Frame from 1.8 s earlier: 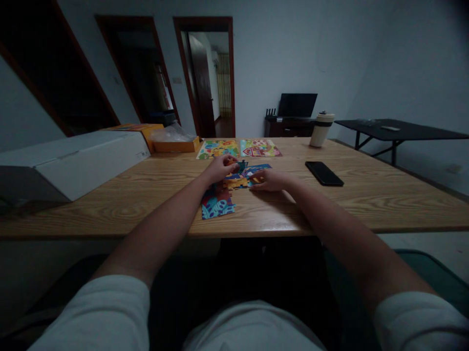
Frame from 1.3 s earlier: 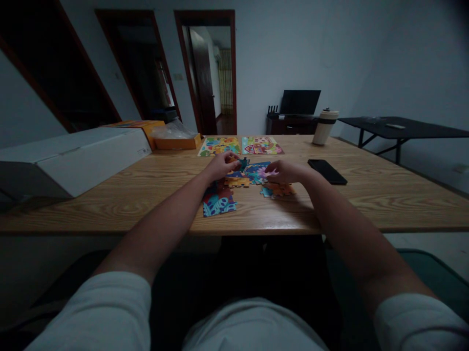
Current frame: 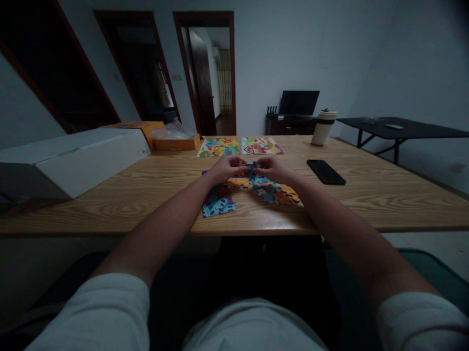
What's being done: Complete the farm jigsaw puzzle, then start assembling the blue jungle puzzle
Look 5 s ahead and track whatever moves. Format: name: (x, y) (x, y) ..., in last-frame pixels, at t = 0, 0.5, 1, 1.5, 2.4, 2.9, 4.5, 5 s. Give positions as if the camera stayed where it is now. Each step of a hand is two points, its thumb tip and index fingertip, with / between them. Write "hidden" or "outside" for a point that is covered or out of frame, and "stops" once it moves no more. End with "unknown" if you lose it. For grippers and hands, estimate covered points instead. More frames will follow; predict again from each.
orange jigsaw pieces: (240, 182) (240, 182) (241, 182) (247, 176) hidden hidden hidden hidden
purple corner jigsaw pieces: hidden hidden hidden hidden hidden (273, 172) (271, 166) (273, 162)
left hand: (249, 169)/(247, 166) (256, 174)/(254, 172) (236, 190)/(242, 178) (248, 173)/(251, 172) (264, 186)/(268, 175) (245, 187)/(246, 176) stops
right hand: (252, 171)/(257, 173) (263, 169)/(265, 171) (268, 177)/(269, 176) (254, 175)/(250, 172) (272, 177)/(273, 179) (278, 158)/(277, 159) (270, 169)/(270, 167) (275, 161)/(273, 161)

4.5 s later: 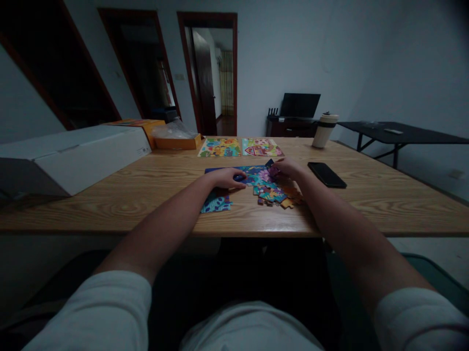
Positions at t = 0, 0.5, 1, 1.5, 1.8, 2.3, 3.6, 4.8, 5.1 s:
blue jungle puzzle section: (218, 199) (217, 198) (210, 196) (210, 195) (210, 196) (210, 195) (217, 199) (210, 193) (215, 198)
purple corner jigsaw pieces: (272, 168) (274, 163) (274, 172) (264, 177) (269, 183) (275, 184) hidden hidden hidden
pink-purple jigsaw pieces: (263, 175) (263, 175) (263, 175) (263, 175) (263, 175) (263, 175) hidden (259, 160) (260, 151)
teal and navy jigsaw pieces: (252, 176) (252, 176) (252, 176) (252, 176) (252, 176) (252, 176) (252, 176) (249, 169) (248, 160)
left hand: (246, 188)/(247, 178) (244, 188)/(245, 177) (235, 185)/(236, 175) (236, 185)/(237, 176) (236, 185)/(238, 174) (236, 184)/(239, 175) (246, 186)/(248, 178) (230, 169)/(231, 164) (241, 166)/(242, 163)
right hand: (271, 170)/(271, 168) (276, 163)/(275, 162) (271, 167)/(271, 171) (261, 183)/(259, 179) (263, 179)/(271, 185) (272, 173)/(275, 176) unknown

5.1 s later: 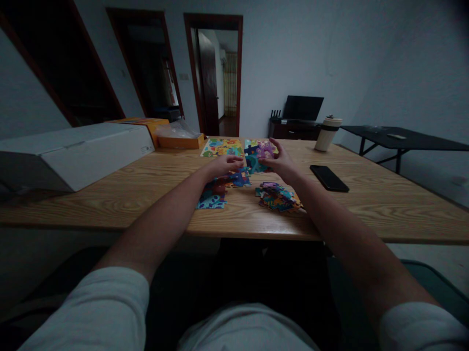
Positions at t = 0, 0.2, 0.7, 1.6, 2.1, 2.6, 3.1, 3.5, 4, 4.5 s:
pink-purple jigsaw pieces: (265, 152) (264, 155) (265, 160) (276, 162) (280, 175) hidden hidden hidden hidden hidden
teal and navy jigsaw pieces: (252, 161) (252, 160) (251, 162) (252, 164) (256, 164) (258, 166) (260, 167) (261, 166) (259, 173) (278, 172)
left hand: (243, 166)/(244, 164) (253, 163)/(252, 162) (254, 166)/(252, 164) (253, 166)/(253, 164) (255, 172)/(255, 171) (257, 175)/(257, 159) (257, 176)/(256, 151) (256, 170)/(253, 161) (254, 172)/(253, 171) unknown
right hand: (259, 161)/(267, 141) (256, 162)/(263, 142) (259, 160)/(262, 156) (270, 160)/(271, 163) (265, 166)/(266, 171) (262, 168)/(265, 171) (264, 164)/(266, 168) (265, 163)/(266, 165) (257, 176)/(261, 179) (276, 173)/(280, 175)

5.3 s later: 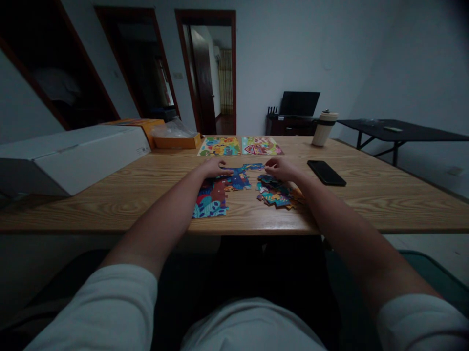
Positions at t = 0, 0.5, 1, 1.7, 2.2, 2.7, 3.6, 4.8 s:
dark blue jigsaw edge strip: (236, 171) (235, 170) (233, 158) (245, 147) (255, 153) (259, 152) (247, 163) hidden
left hand: (232, 173)/(227, 166) (230, 168)/(225, 169) (232, 156)/(227, 156) (240, 146)/(235, 148) (251, 159)/(247, 158) (251, 159)/(246, 158) (246, 149)/(244, 151) (230, 188)/(233, 177)
right hand: (267, 170)/(266, 168) (266, 170)/(265, 169) (263, 168)/(261, 167) (250, 158)/(248, 156) (255, 156)/(256, 154) (259, 152)/(259, 153) (246, 168)/(245, 169) (270, 167)/(267, 161)

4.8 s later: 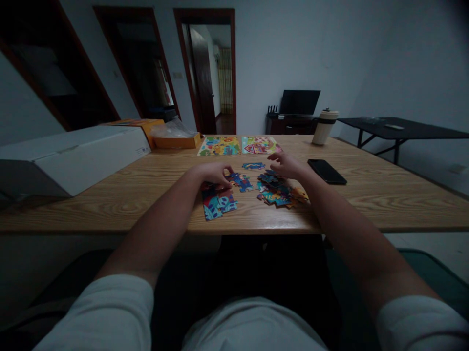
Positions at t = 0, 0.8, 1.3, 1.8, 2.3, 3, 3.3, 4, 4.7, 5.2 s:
orange-brown jigsaw piece: hidden hidden hidden hidden hidden (268, 152) (258, 157) hidden hidden hidden
orange-brown jigsaw piece: hidden hidden hidden hidden hidden (241, 169) (248, 160) hidden hidden hidden
left hand: (230, 187)/(233, 177) (225, 180)/(224, 173) (223, 184)/(220, 176) (224, 189)/(223, 176) (226, 186)/(228, 172) (239, 170)/(241, 169) (244, 164)/(244, 161) (233, 188)/(231, 182) (251, 166)/(255, 164) (246, 182)/(245, 176)
right hand: (270, 167)/(268, 160) (224, 231)/(217, 199) (231, 234)/(226, 206) (236, 210)/(229, 195) (246, 180)/(241, 179) (271, 155)/(268, 153) (262, 157)/(260, 155) (276, 166)/(275, 166) (256, 174)/(253, 163) (252, 178)/(257, 172)

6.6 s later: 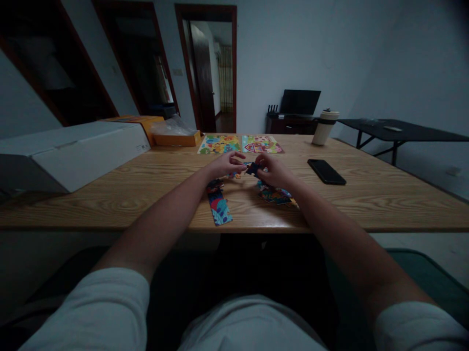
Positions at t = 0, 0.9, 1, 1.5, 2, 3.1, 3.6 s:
blue jungle puzzle section: (217, 203) (217, 203) (217, 203) (217, 201) (221, 203) (238, 164) (249, 161)
blue flower jigsaw pieces: (252, 169) (269, 168) (270, 171) hidden hidden hidden hidden
left hand: (245, 169)/(246, 159) (219, 173)/(216, 169) (218, 176)/(215, 170) (214, 183)/(213, 173) (217, 183)/(214, 180) (230, 147)/(225, 140) (234, 153)/(231, 145)
right hand: (257, 170)/(255, 166) (271, 162)/(272, 159) (272, 164)/(273, 160) (271, 165)/(272, 160) (270, 164)/(270, 159) (244, 177)/(241, 174) (260, 169)/(259, 169)

